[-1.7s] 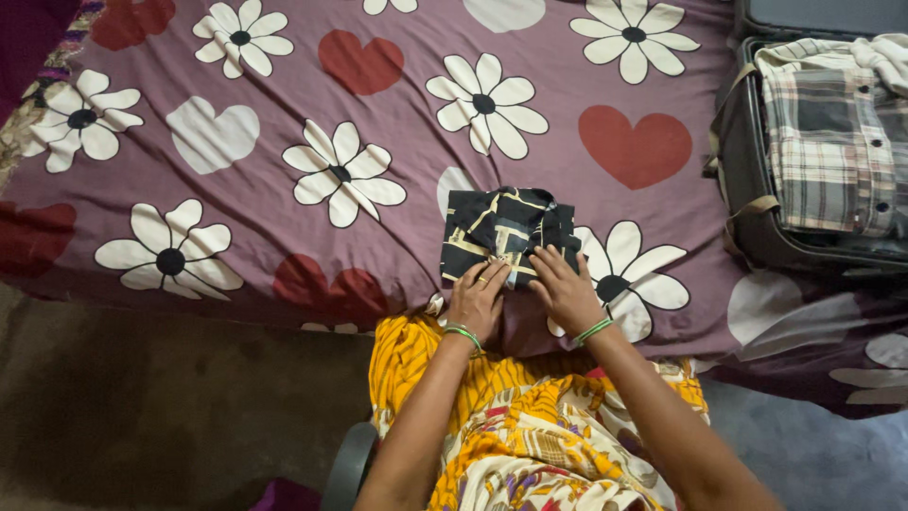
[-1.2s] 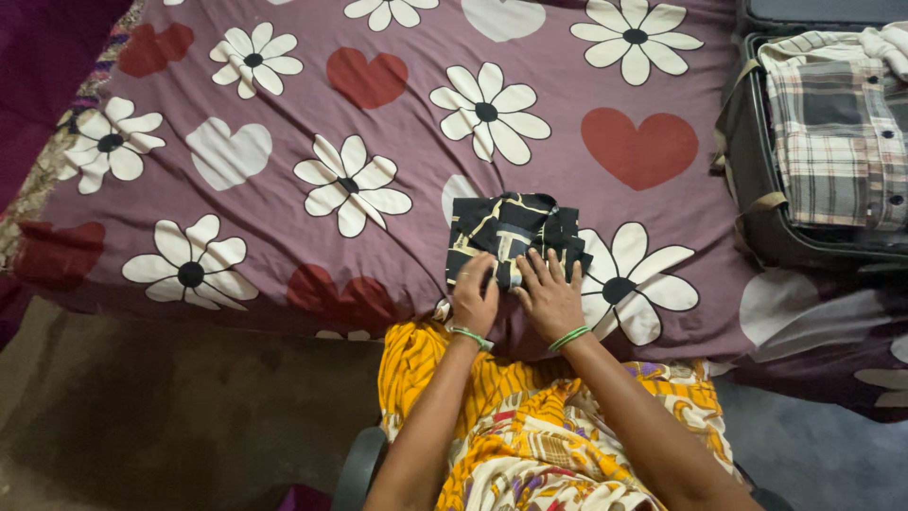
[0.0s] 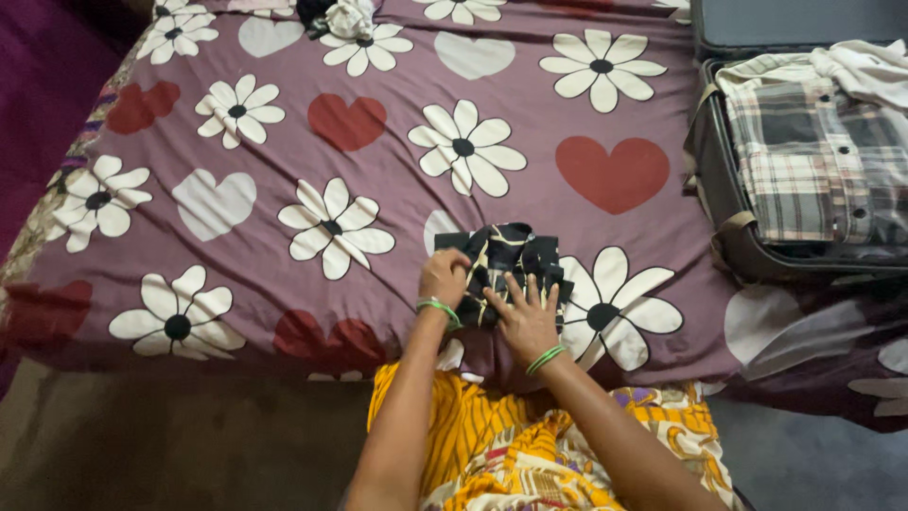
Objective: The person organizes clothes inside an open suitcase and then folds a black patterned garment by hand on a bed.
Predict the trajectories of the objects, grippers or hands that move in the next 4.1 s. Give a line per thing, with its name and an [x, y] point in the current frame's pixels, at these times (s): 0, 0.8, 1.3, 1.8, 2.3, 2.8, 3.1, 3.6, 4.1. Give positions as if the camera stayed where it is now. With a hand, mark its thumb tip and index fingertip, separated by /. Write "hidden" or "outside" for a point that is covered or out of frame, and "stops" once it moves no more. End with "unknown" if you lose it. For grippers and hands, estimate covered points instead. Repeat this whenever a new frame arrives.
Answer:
left hand: [459, 266]/[466, 261] [492, 230]/[495, 220] [523, 239]/[526, 234] [525, 234]/[518, 239] [489, 216]/[492, 208] [488, 279]/[485, 248] [487, 282]/[483, 253] [494, 267]/[488, 236] [474, 265]/[472, 239]
right hand: [500, 322]/[486, 288] [501, 330]/[486, 296] [503, 329]/[487, 297] [504, 327]/[487, 294] [501, 323]/[489, 291] [495, 284]/[504, 252] [494, 287]/[503, 255] [499, 264]/[501, 235] [512, 260]/[512, 236]

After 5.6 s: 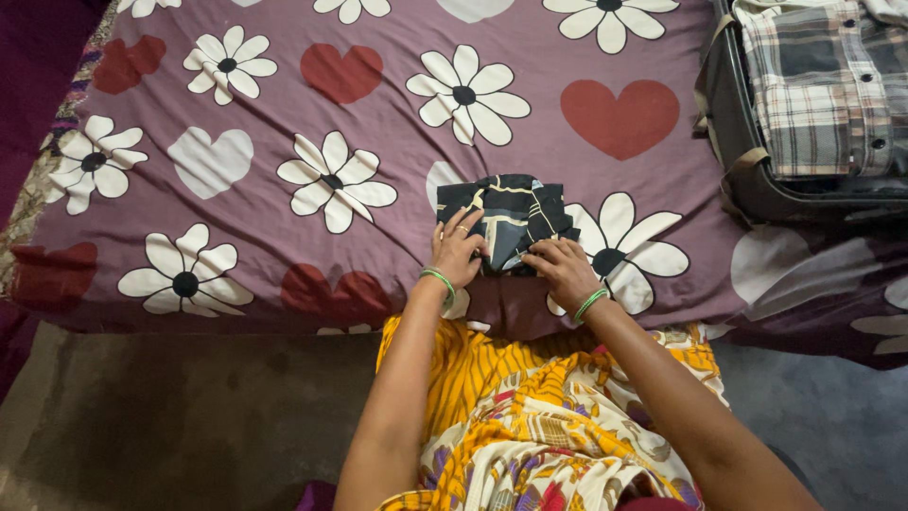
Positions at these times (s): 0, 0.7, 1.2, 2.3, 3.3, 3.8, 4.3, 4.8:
left hand: [476, 263]/[482, 253] [472, 263]/[490, 259] [474, 257]/[479, 253] [500, 263]/[484, 222] [500, 268]/[485, 227] [497, 269]/[472, 238] [490, 288]/[475, 288] [503, 278]/[497, 275]
right hand: [549, 276]/[524, 258] [554, 280]/[523, 255] [553, 279]/[525, 256] [505, 251]/[520, 215] [506, 256]/[520, 219] [509, 259]/[522, 225] [553, 185]/[550, 170] [539, 201]/[542, 178]

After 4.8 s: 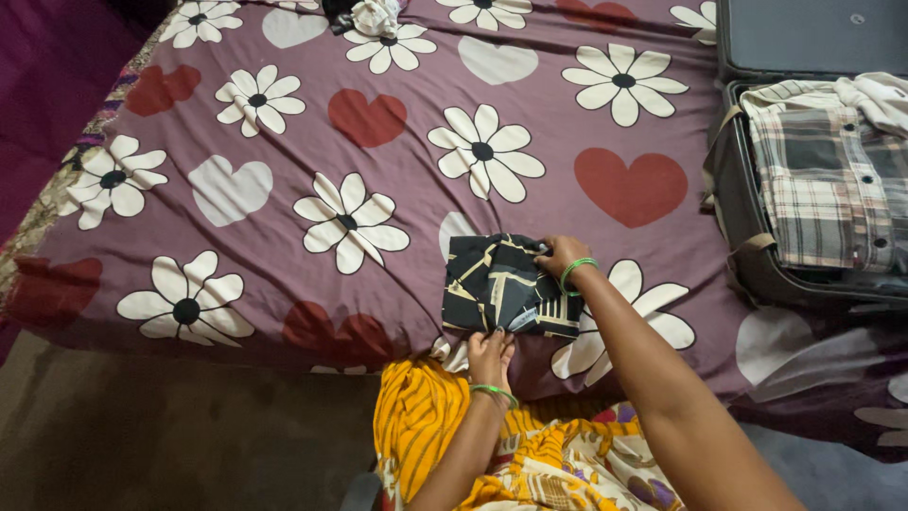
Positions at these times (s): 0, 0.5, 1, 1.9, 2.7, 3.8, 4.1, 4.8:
left hand: [499, 332]/[492, 329] [478, 275]/[467, 266] [496, 283]/[484, 257] [519, 297]/[516, 267] [515, 299]/[513, 269] [480, 303]/[457, 283] [479, 302]/[459, 288] [484, 303]/[479, 297]
right hand: [537, 262]/[541, 241] [565, 288]/[572, 278] [568, 281]/[573, 258] [523, 289]/[529, 260] [520, 290]/[528, 260] [564, 295]/[578, 272] [566, 293]/[582, 275] [559, 292]/[558, 282]

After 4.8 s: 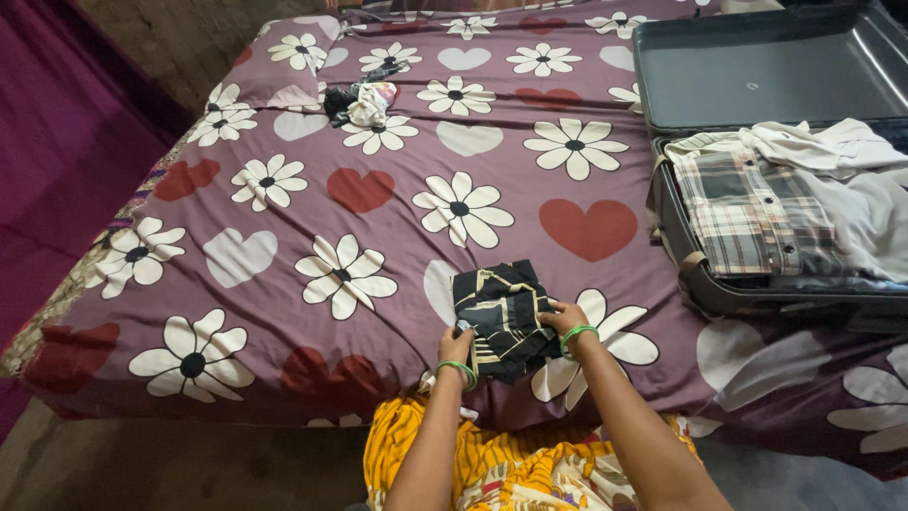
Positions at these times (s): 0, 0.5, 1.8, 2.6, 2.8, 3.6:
black patterned garment: [505, 319] [499, 325] [491, 324] [490, 329] [491, 330] [488, 348]
left hand: [471, 330]/[467, 327] [466, 339]/[459, 334] [459, 344]/[452, 339] [456, 348]/[451, 341] [457, 348]/[453, 341] [455, 360]/[449, 344]
right hand: [537, 315]/[536, 308] [536, 329]/[533, 320] [533, 333]/[535, 319] [533, 336]/[535, 324] [534, 338]/[536, 324] [528, 330]/[525, 322]

